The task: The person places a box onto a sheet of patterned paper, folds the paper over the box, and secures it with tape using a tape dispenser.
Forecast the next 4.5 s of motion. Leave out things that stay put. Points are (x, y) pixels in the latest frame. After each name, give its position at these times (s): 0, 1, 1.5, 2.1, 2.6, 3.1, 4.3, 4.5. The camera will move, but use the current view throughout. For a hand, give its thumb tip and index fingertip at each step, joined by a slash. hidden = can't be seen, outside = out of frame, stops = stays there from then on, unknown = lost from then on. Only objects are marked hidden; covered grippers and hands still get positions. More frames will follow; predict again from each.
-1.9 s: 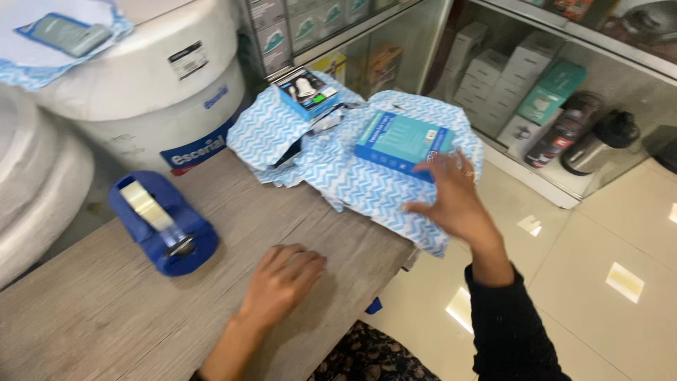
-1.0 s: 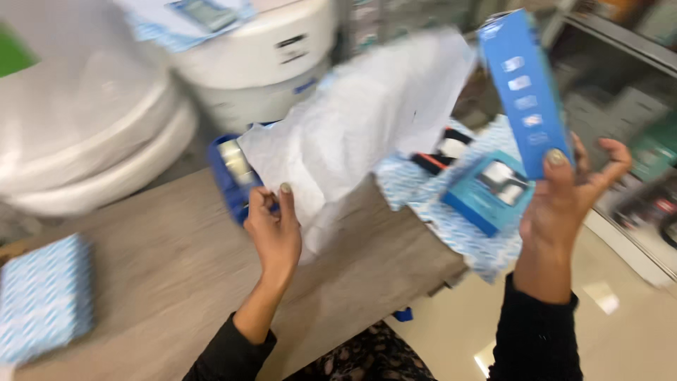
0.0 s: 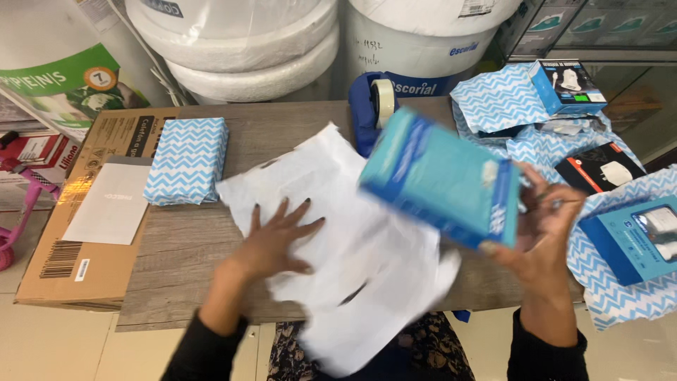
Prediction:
teal and blue charger box: (442, 180) (379, 212) (379, 212) (353, 225) (377, 238) (382, 240) (379, 234) (371, 218)
blue chevron wrapping paper sheet: (344, 249) (340, 212) (363, 194) (370, 178) (367, 185) (367, 187) (364, 185) (359, 174)
blue tape dispenser: (373, 110) (396, 123) (445, 110) stops
left hand: (308, 274)/(323, 219) (317, 233)/(337, 189) (325, 204)/(332, 167) (324, 272)/(330, 199) (326, 272)/(327, 199) (326, 291)/(330, 209) (328, 286)/(327, 207) (323, 273)/(323, 193)
right hand: (487, 242)/(546, 196) (424, 155)/(427, 142) (459, 144)/(481, 115) (392, 273)/(370, 197) (421, 285)/(406, 204) (357, 287)/(325, 210) (416, 271)/(423, 217) (407, 256)/(413, 203)

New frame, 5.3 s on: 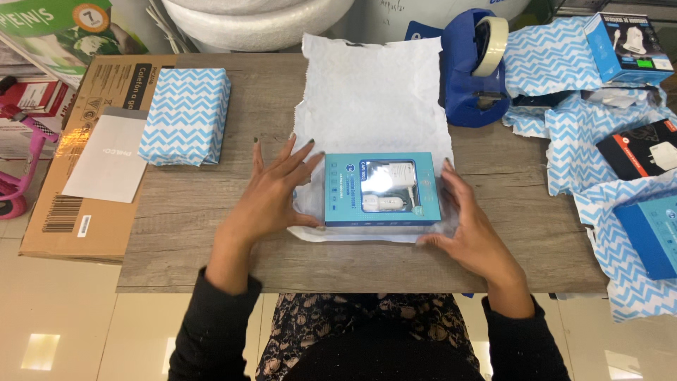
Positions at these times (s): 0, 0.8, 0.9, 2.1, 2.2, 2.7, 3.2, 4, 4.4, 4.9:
teal and blue charger box: (382, 189) (383, 190) (382, 189) (376, 193) (376, 192) (378, 191) (377, 192) (375, 193) (378, 194) (376, 202)
blue chevron wrapping paper sheet: (372, 138) (376, 135) (375, 133) (372, 136) (372, 136) (374, 136) (372, 134) (370, 137) (373, 139) (385, 128)
left hand: (319, 234)/(321, 158) (336, 230)/(338, 230) (337, 229)/(344, 225) (342, 230)/(333, 221) (343, 231)/(333, 221) (336, 229)/(331, 220) (336, 229)/(333, 222) (359, 233)/(350, 210) (353, 231)/(351, 214) (351, 237)/(348, 220)
right hand: (412, 240)/(441, 171) (432, 232)/(434, 232) (434, 231)/(436, 230) (433, 235)/(435, 240) (433, 234)/(435, 240) (436, 230)/(437, 236) (411, 234)/(415, 212) (417, 225)/(415, 219) (455, 162)/(458, 146) (448, 125)/(446, 121)

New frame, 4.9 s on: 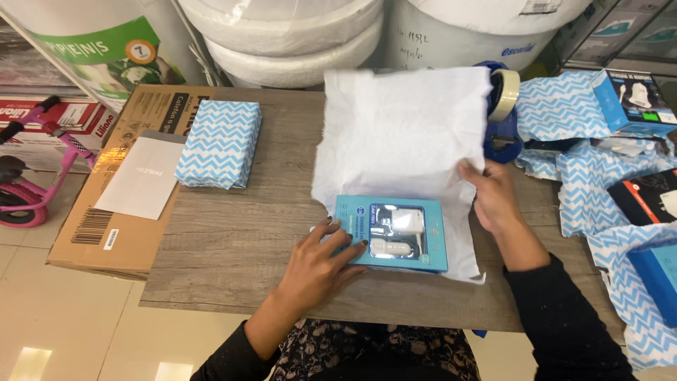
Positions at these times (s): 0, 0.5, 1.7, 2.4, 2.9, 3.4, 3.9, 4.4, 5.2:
teal and blue charger box: (390, 233) (405, 259) hidden hidden hidden (414, 229) (396, 225) hidden hidden
blue chevron wrapping paper sheet: (402, 164) (405, 224) (394, 244) (391, 248) (399, 256) (416, 236) (411, 245) (413, 247) (400, 263)
left hand: (366, 265)/(364, 248) (365, 262)/(348, 243) (348, 251)/(326, 200) (340, 256)/(340, 255) (341, 264)/(327, 268) (356, 233)/(320, 208) (359, 225)/(354, 204) (356, 239)/(360, 221) (345, 232)/(337, 227)
right hand: (461, 164)/(459, 160) (455, 226)/(455, 222) (442, 259)/(435, 260) (444, 265)/(440, 268) (458, 274)/(458, 273) (475, 239)/(484, 198) (469, 242)/(469, 238) (479, 261)/(480, 247) (443, 226)/(447, 223)

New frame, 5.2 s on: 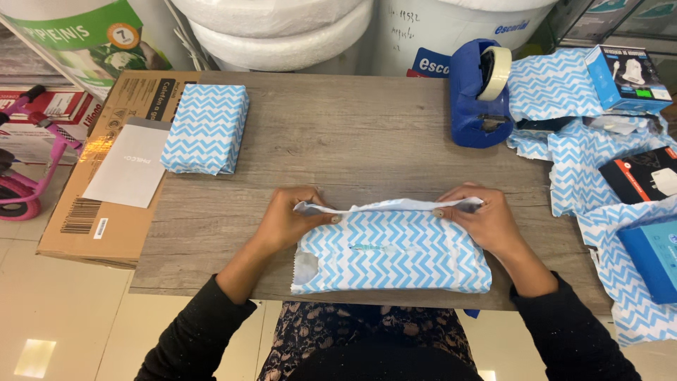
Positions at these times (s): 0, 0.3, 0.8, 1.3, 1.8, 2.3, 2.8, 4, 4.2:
blue chevron wrapping paper sheet: (391, 248) (385, 254) (381, 254) (376, 257) (387, 240) (392, 222) (389, 206) (399, 200) (399, 200)
blue tape dispenser: (481, 93) (481, 93) (481, 93) (481, 93) (481, 93) (481, 93) (481, 93) (454, 126) (458, 128)
left hand: (336, 217)/(327, 213) (329, 222)/(325, 221) (325, 240)/(331, 240) (340, 238)/(344, 232) (374, 266)/(386, 217) (389, 242)/(378, 203) (389, 222)/(371, 185) (400, 214)/(383, 182) (400, 215)/(383, 182)
right hand: (434, 209)/(439, 206) (416, 266)/(424, 221) (430, 291)/(422, 220) (442, 278)/(414, 213) (446, 226)/(420, 204) (419, 210)/(419, 193) (471, 152)/(500, 124) (481, 152)/(479, 160) (479, 167)/(477, 178)

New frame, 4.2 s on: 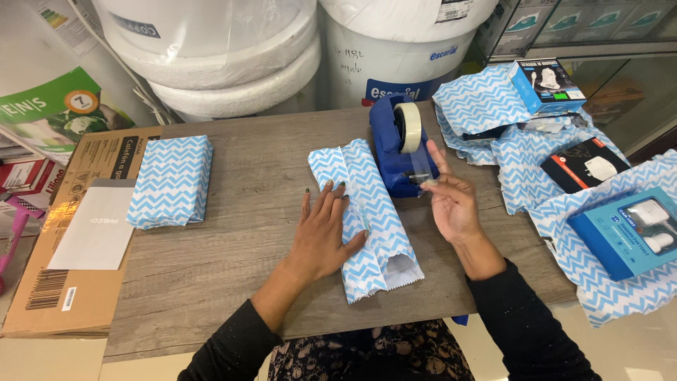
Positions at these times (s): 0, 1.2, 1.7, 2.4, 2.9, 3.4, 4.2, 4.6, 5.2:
blue tape dispenser: (403, 146) (404, 146) (404, 143) (402, 141) (397, 133) stops
piece of clear tape: (421, 171) (417, 180) (415, 175) (417, 173) (415, 179) (364, 196) (354, 211) (355, 210) (379, 192)
left hand: (366, 233)/(347, 205) (367, 233)/(348, 206) (368, 234)/(348, 207) (369, 232)/(349, 207) (367, 230)/(347, 203) (367, 235)/(364, 203) stops
right hand: (430, 178)/(430, 188) (413, 181)/(415, 196) (408, 175)/(413, 189) (412, 174)/(414, 188) (408, 181)/(412, 194) (358, 194)/(371, 211) (357, 212)/(353, 204) (356, 211)/(361, 208) (383, 187)/(384, 190)

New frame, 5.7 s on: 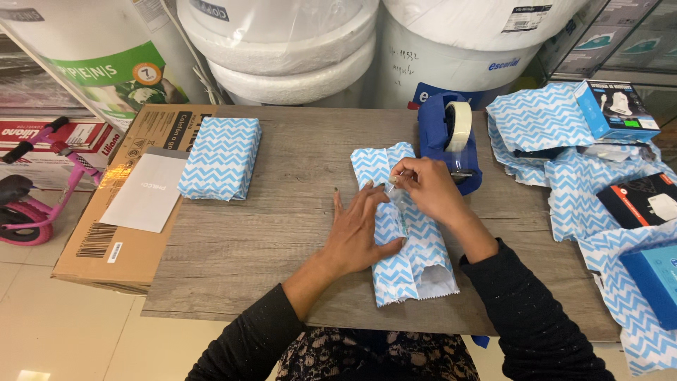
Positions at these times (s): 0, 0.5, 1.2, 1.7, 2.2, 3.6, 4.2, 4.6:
piece of clear tape: hidden hidden hidden hidden hidden (458, 180) (469, 194) (437, 221)
left hand: (403, 242)/(389, 201) (404, 242)/(398, 206) (404, 243)/(399, 207) (403, 246)/(397, 209) (402, 247)/(397, 210) (435, 185)/(436, 171) (438, 192)/(435, 173) (432, 220)/(432, 218)
right hand: (392, 180)/(390, 182) (389, 179)/(395, 167) (406, 177)/(412, 168) (413, 210)/(395, 201) (422, 199)/(399, 191) (457, 179)/(454, 195) (471, 186)/(463, 198) (464, 219)/(433, 219)

